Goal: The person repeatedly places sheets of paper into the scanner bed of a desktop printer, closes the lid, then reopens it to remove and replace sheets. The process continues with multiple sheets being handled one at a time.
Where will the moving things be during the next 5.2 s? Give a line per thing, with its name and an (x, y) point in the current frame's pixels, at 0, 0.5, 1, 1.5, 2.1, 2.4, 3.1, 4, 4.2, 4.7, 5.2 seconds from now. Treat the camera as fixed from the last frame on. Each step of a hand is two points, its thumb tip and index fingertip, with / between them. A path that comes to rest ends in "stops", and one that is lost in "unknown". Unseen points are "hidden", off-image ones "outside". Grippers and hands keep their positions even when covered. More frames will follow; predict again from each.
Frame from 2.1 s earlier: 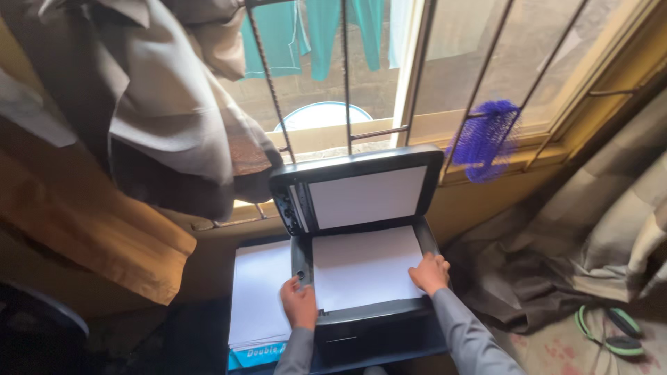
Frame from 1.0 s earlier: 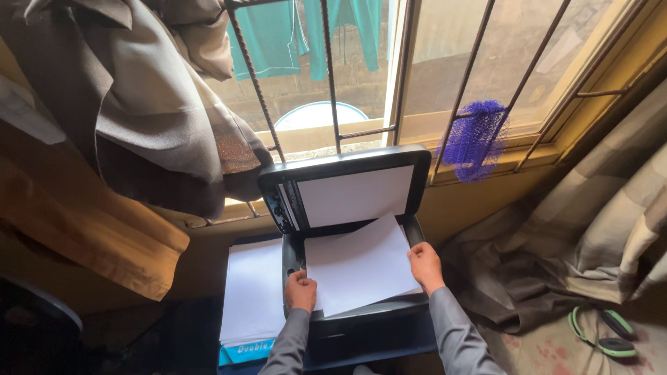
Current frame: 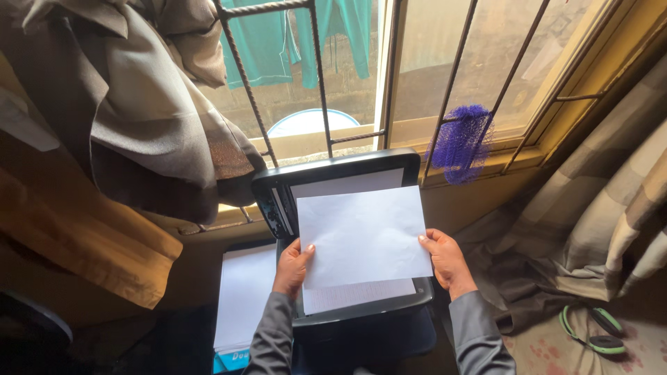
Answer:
blank white paper sheet: (364, 236) (358, 229) (360, 229) (360, 227) (365, 246) (358, 240) (367, 241) (349, 241) (337, 243) (282, 270) (227, 300)
left hand: (313, 246)/(319, 238) (296, 236)/(310, 229) (297, 235)/(311, 232) (297, 238)/(309, 228) (308, 242)/(303, 227) (297, 246)/(318, 232) (298, 250)/(314, 238) (284, 253)/(304, 242) (273, 259)/(296, 248) (242, 314)/(253, 308) (224, 353)/(224, 353)
right hand: (420, 237)/(415, 236) (420, 228)/(412, 226) (422, 226)/(413, 225) (422, 227)/(414, 225) (429, 229)/(417, 219) (417, 231)/(412, 220) (423, 236)/(423, 219) (409, 244)/(404, 237) (397, 250)/(395, 240) (342, 254)/(332, 240) (261, 244)/(254, 245)

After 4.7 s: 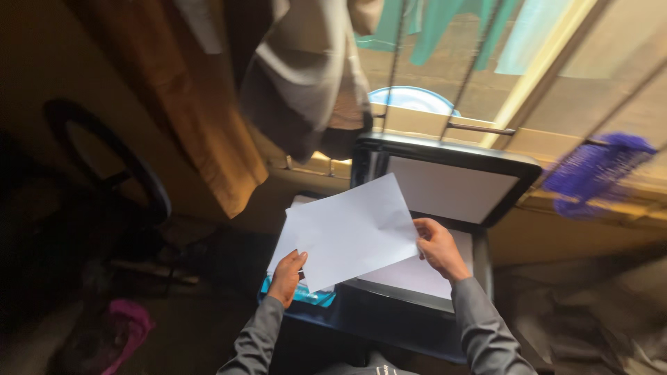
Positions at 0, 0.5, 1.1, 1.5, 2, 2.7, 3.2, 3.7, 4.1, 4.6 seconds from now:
blank white paper sheet: (351, 232) (291, 236) (310, 240) stops
paper sheet with red print and handwriting: (417, 270) (417, 270) (417, 270) (417, 270) (417, 270) (417, 270) (433, 256) (431, 257) (436, 257) (451, 257)
left hand: (303, 255)/(313, 254) (274, 280)/(273, 280) (302, 272)/(298, 274) (306, 271)/(303, 274) (307, 272)/(293, 275) (354, 248)/(348, 241) (376, 254)/(366, 243) (375, 254)/(368, 247) (375, 252)/(370, 249) (376, 243)/(375, 239)
right hand: (418, 242)/(412, 225) (339, 199)/(331, 198) (333, 197)/(332, 198) (334, 200)/(335, 198) (321, 215)/(319, 198) (467, 277)/(481, 268) (457, 280)/(473, 278) (462, 274)/(471, 277) (472, 277)/(476, 274) (485, 287)/(489, 274)

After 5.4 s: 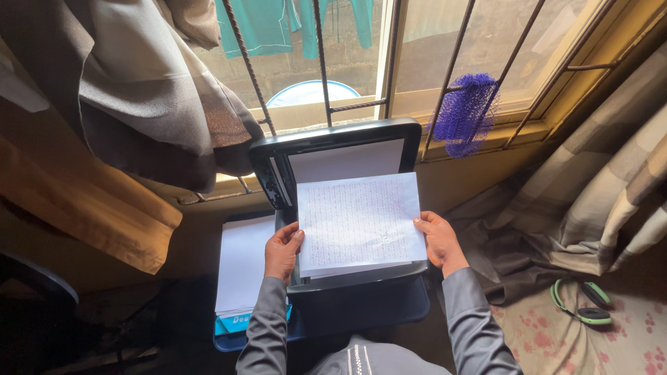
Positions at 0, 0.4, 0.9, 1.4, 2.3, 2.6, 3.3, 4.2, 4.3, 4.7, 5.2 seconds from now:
paper sheet with red print and handwriting: (361, 223) (361, 219) (363, 219) (370, 235) (369, 230) (369, 232) (358, 234) (251, 274) (235, 272) (224, 272) (253, 263)
left hand: (302, 232)/(300, 224) (301, 229)/(300, 222) (302, 228)/(300, 220) (305, 227)/(305, 222) (312, 229)/(321, 219) (313, 230)/(321, 220) (301, 235)/(311, 225) (216, 323)/(225, 322) (209, 325)/(217, 326) (223, 319)/(222, 322) (252, 302)/(247, 306)
right hand: (417, 220)/(413, 219) (416, 219)/(413, 218) (418, 219)/(412, 217) (425, 220)/(421, 213) (425, 224)/(427, 206) (423, 224)/(426, 210) (411, 225)/(412, 214) (293, 234)/(286, 229) (270, 225)/(267, 220) (229, 219)/(224, 223) (256, 217)/(254, 217)

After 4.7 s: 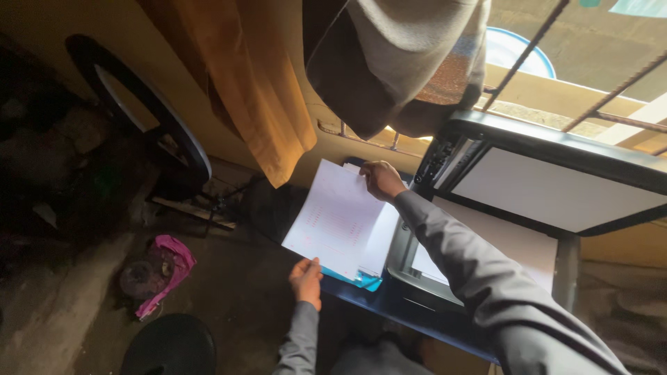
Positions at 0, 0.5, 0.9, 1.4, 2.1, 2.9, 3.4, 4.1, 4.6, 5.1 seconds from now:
paper sheet with red print and handwriting: (336, 218) (358, 218) stops
blank white paper sheet: (500, 245) (500, 245) (500, 245) (500, 245) (500, 245) (486, 265) (488, 264) (494, 269) (512, 266) (514, 266)
left hand: (316, 259)/(313, 260) (342, 254)/(336, 254) (343, 250)/(334, 251) (358, 242)/(354, 245) (533, 269)/(528, 240) (431, 257)/(419, 241) (437, 256)/(429, 249) (434, 252)/(430, 248) (449, 248)/(447, 244) (451, 247)/(449, 245)
right hand: (369, 173)/(362, 174) (384, 176)/(381, 175) (373, 188)/(372, 174) (485, 253)/(496, 241) (540, 296)/(567, 301) (528, 293)/(567, 301) (534, 297)/(559, 297) (556, 305)/(558, 296) (587, 305)/(581, 298) (591, 307)/(585, 298)

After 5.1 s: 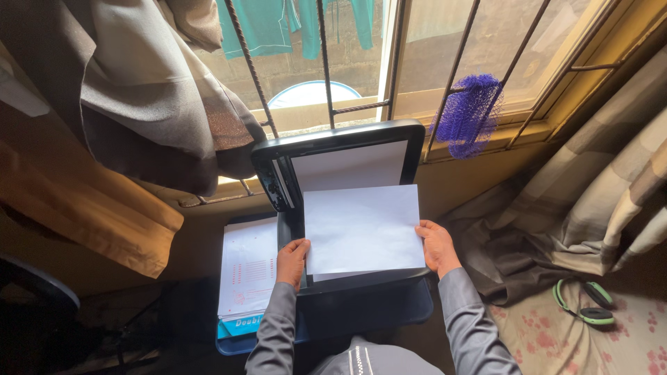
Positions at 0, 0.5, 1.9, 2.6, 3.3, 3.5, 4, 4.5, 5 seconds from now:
blank white paper sheet: (363, 229) (363, 228) (366, 232) (363, 231) (358, 230) (344, 235) (269, 271) (221, 284) (246, 266)
left hand: (308, 241)/(310, 241) (308, 240)/(310, 239) (313, 238)/(301, 216) (309, 236)/(297, 220) (304, 235)/(292, 222) (290, 246)/(279, 234) (232, 315)/(227, 313) (211, 339)/(209, 342) (248, 311)/(243, 316)
right hand: (417, 227)/(413, 223) (417, 227)/(413, 223) (423, 224)/(423, 212) (418, 225)/(419, 218) (412, 223)/(412, 215) (392, 230)/(392, 213) (302, 239)/(299, 228) (237, 231)/(232, 230) (247, 218)/(244, 218)

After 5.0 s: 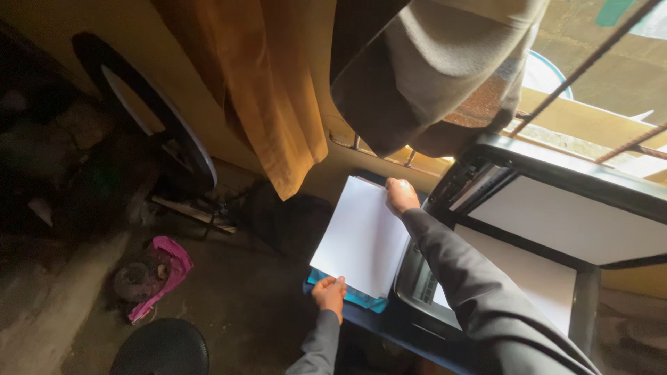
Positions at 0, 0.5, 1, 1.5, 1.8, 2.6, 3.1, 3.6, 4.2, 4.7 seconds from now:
blank white paper sheet: (521, 276) (521, 276) (521, 276) (521, 276) (521, 276) (515, 299) (509, 290) (501, 289) (508, 293) (507, 301)
left hand: (343, 276)/(335, 277) (354, 269)/(341, 269) (352, 268)/(339, 274) (390, 282)/(376, 290) (447, 280)/(439, 268) (463, 316)/(458, 299) (470, 279)/(457, 273) (461, 276)/(444, 259) (462, 272)/(459, 259) (450, 274)/(455, 268)
right hand: (393, 192)/(389, 189) (390, 190)/(389, 188) (378, 207)/(381, 188) (514, 289)/(534, 278) (535, 319)/(567, 322) (531, 321)/(568, 324) (524, 322)/(542, 318) (522, 331)/(536, 319) (544, 324)/(559, 318) (557, 323)/(572, 312)

